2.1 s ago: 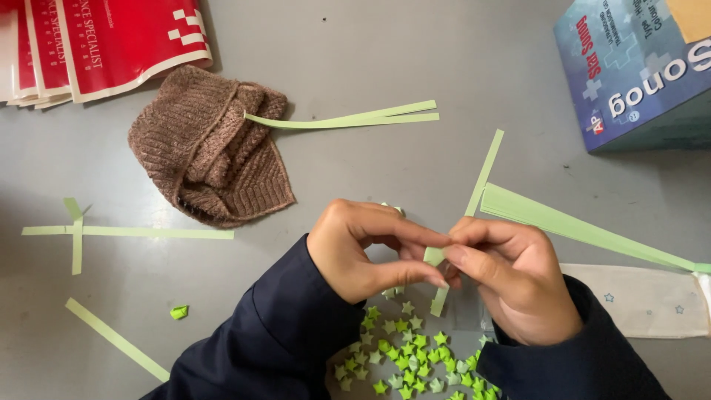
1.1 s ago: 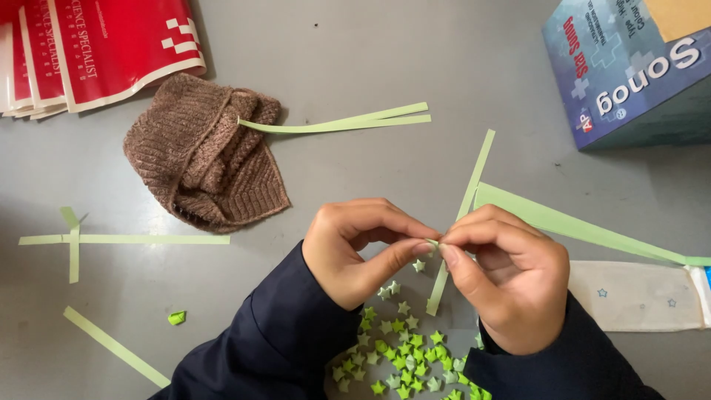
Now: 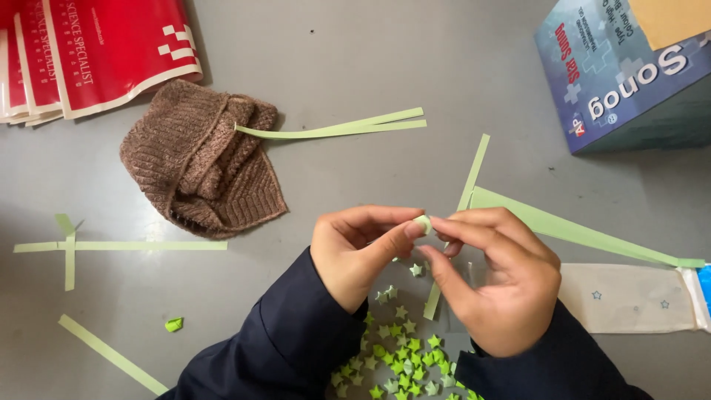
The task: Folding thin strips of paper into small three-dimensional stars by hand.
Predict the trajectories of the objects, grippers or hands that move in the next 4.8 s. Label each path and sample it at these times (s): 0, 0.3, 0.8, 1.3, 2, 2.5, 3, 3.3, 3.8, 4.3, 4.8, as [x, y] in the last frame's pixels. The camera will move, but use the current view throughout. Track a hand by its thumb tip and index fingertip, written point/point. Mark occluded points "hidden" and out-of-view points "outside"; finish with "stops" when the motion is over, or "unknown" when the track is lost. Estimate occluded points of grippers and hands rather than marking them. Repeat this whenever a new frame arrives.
pale green folded paper star: [423, 224] [426, 233] [440, 238] [437, 239] [435, 243] [433, 246] [438, 257] [441, 252] [440, 251] [436, 254] [442, 258]
left hand: [420, 227]/[422, 217] [422, 238]/[421, 221] [425, 242]/[424, 236] [414, 234]/[418, 239] [407, 234]/[416, 241] [408, 236]/[413, 244] [412, 244]/[418, 248] [417, 246]/[422, 248] [416, 246]/[421, 248] [412, 244]/[416, 249] [422, 249]/[424, 251]
right hand: [428, 238]/[434, 220] [421, 236]/[434, 229] [440, 247]/[450, 235] [436, 251]/[446, 238] [434, 253]/[442, 241] [429, 257]/[439, 244] [432, 271]/[434, 247] [431, 269]/[444, 245] [428, 270]/[441, 247] [421, 271]/[437, 249] [440, 277]/[446, 252]

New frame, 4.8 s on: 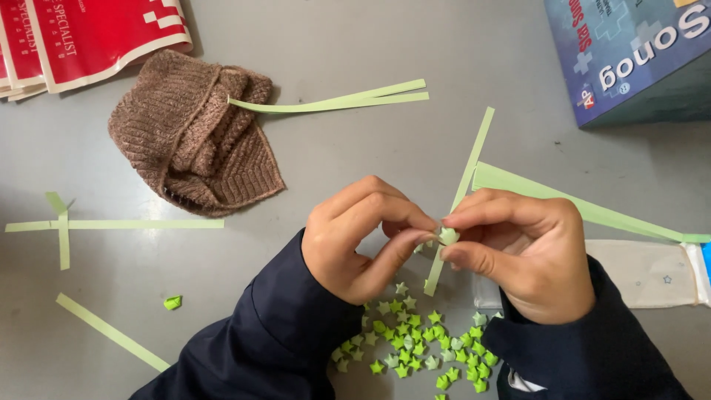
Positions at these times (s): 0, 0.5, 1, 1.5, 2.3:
left hand: [427, 226]/[429, 229] [427, 230]/[431, 231] [425, 230]/[423, 237] [442, 240]/[435, 237] [428, 239]/[429, 242]

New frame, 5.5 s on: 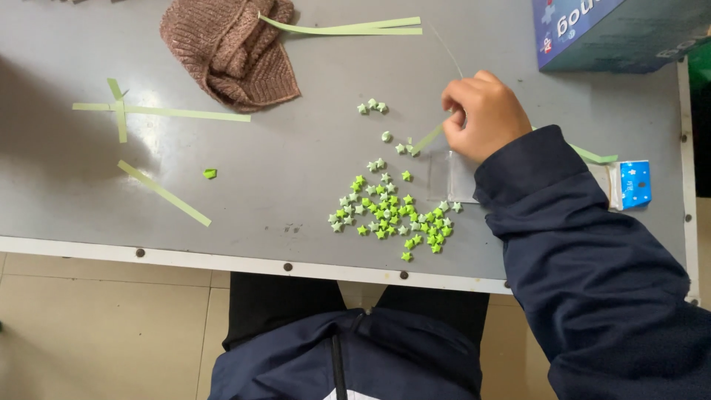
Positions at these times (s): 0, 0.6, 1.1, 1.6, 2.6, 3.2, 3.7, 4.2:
pale green paper strip: [459, 76] [434, 85] [461, 44] [442, 74] [365, 70] [384, 57] [398, 74] [426, 62]
right hand: [463, 116]/[452, 113] [435, 80]/[428, 87] [462, 65]/[460, 78] [437, 95]/[441, 113] [433, 105]/[424, 91] [432, 103]/[430, 89] [446, 91]/[445, 85] [427, 101]/[418, 92]

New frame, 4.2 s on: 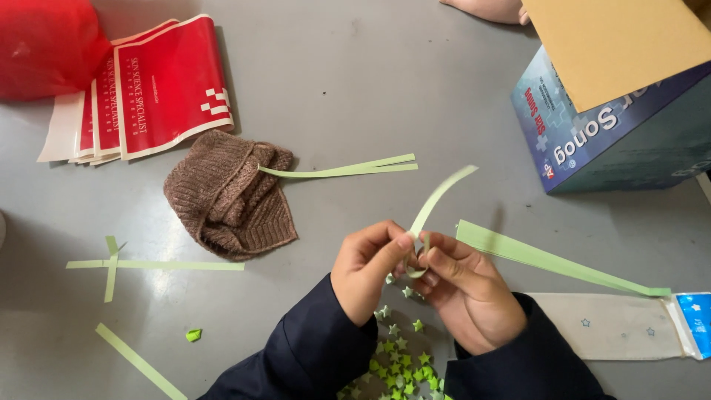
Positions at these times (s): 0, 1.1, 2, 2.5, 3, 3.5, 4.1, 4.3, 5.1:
pale green paper strip: [422, 220] [440, 244] [445, 247] [477, 236] [490, 234] [502, 228] [477, 228] [474, 227] [453, 211]
left hand: [408, 237]/[408, 263] [418, 242]/[418, 248] [404, 233]/[402, 236] [423, 241]/[420, 252] [421, 246]/[419, 262] [425, 248]/[423, 252] [419, 259]/[417, 272] [420, 259]/[414, 271] [424, 271]/[418, 275]
right hand: [430, 254]/[419, 241] [428, 255]/[426, 255] [423, 254]/[420, 251] [436, 253]/[441, 248] [432, 254]/[438, 251] [434, 250]/[443, 247] [428, 260]/[434, 254] [427, 258]/[433, 254] [436, 248]/[443, 242]

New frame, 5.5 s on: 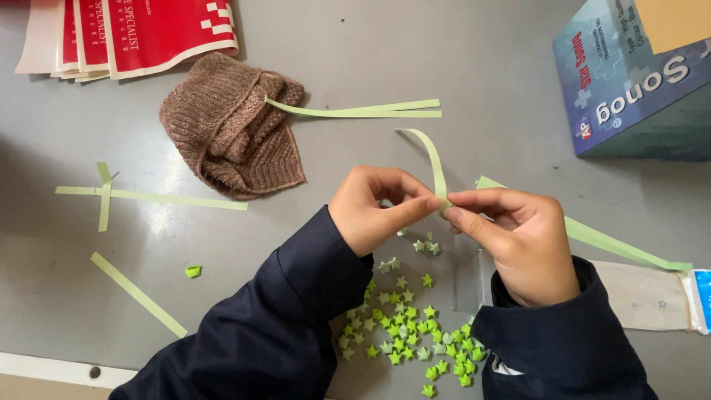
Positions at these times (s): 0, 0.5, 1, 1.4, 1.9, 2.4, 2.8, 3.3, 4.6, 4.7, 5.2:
pale green paper strip: [438, 172] [422, 165] [434, 167] [435, 167] [441, 166] [424, 163] [423, 165] [434, 164] [445, 160] [447, 159] [454, 162]
left hand: [440, 201]/[432, 210] [440, 192]/[427, 209] [435, 212]/[452, 185] [431, 213]/[446, 196] [437, 205]/[450, 205] [433, 214]/[447, 202] [428, 211]/[441, 200] [444, 196]/[439, 206] [441, 213]/[444, 163] [436, 215]/[445, 161] [432, 214]/[445, 168]
right hand: [446, 214]/[446, 202] [448, 217]/[442, 208] [448, 212]/[448, 201] [448, 214]/[446, 198] [447, 206]/[449, 196] [452, 208]/[446, 196] [457, 207]/[449, 195] [455, 205]/[453, 194] [454, 205]/[457, 190] [453, 206]/[455, 191] [451, 208]/[451, 194]

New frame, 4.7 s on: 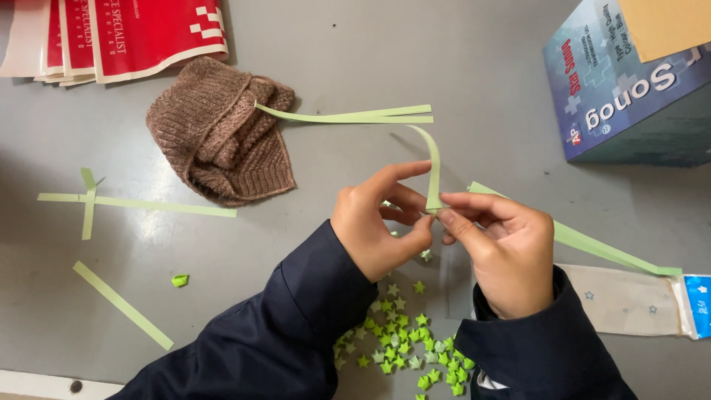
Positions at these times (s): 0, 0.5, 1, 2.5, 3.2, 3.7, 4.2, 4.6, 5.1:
pale green paper strip: [434, 164] [441, 168] [424, 166] [424, 165] [417, 167] [416, 167] [417, 167] [423, 168] [424, 170]
left hand: [424, 221]/[432, 167] [420, 220]/[432, 174] [426, 195]/[426, 206] [422, 220]/[429, 186] [428, 194]/[428, 204] [424, 192]/[423, 205] [423, 195]/[422, 204] [421, 219]/[434, 194] [417, 223]/[432, 196]
right hand: [441, 212]/[443, 197] [439, 214]/[439, 200] [435, 218]/[435, 204] [435, 216]/[435, 205] [433, 218]/[433, 210] stops

